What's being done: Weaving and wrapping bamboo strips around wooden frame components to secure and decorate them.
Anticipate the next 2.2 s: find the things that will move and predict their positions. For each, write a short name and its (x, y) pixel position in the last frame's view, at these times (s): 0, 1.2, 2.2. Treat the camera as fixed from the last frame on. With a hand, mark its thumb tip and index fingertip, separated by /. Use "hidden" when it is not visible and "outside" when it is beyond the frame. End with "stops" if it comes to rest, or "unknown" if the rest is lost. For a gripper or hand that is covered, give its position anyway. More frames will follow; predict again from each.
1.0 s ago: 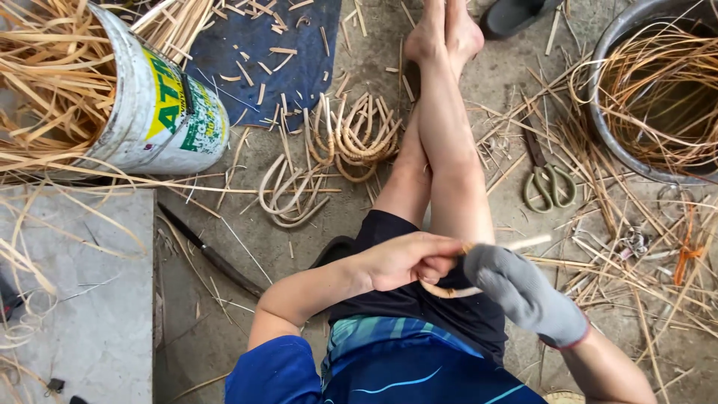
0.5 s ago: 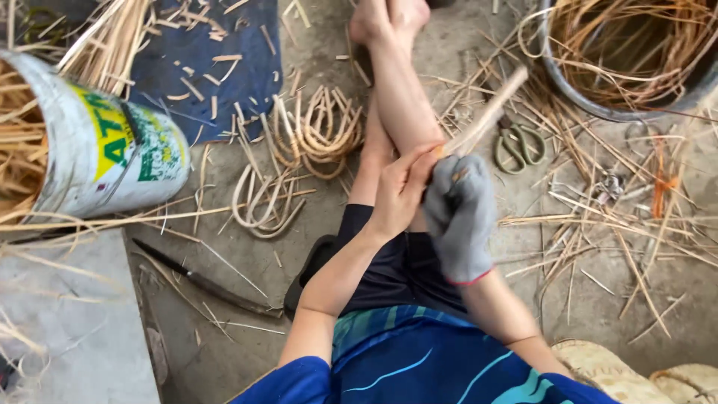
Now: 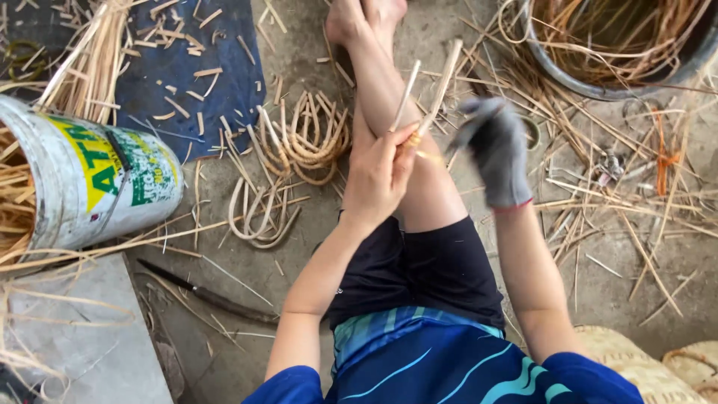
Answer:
U-shaped wooden frame piece wrapped with bamboo strip: (417, 126) (409, 146) (339, 95)
large green-handled scissors: (510, 119) (476, 201) (498, 151)
left hand: (413, 145)/(410, 121) (374, 112)/(399, 105) (329, 119)/(347, 113)
right hand: (506, 106)/(480, 113) (480, 232)/(483, 223) (487, 171)/(501, 179)

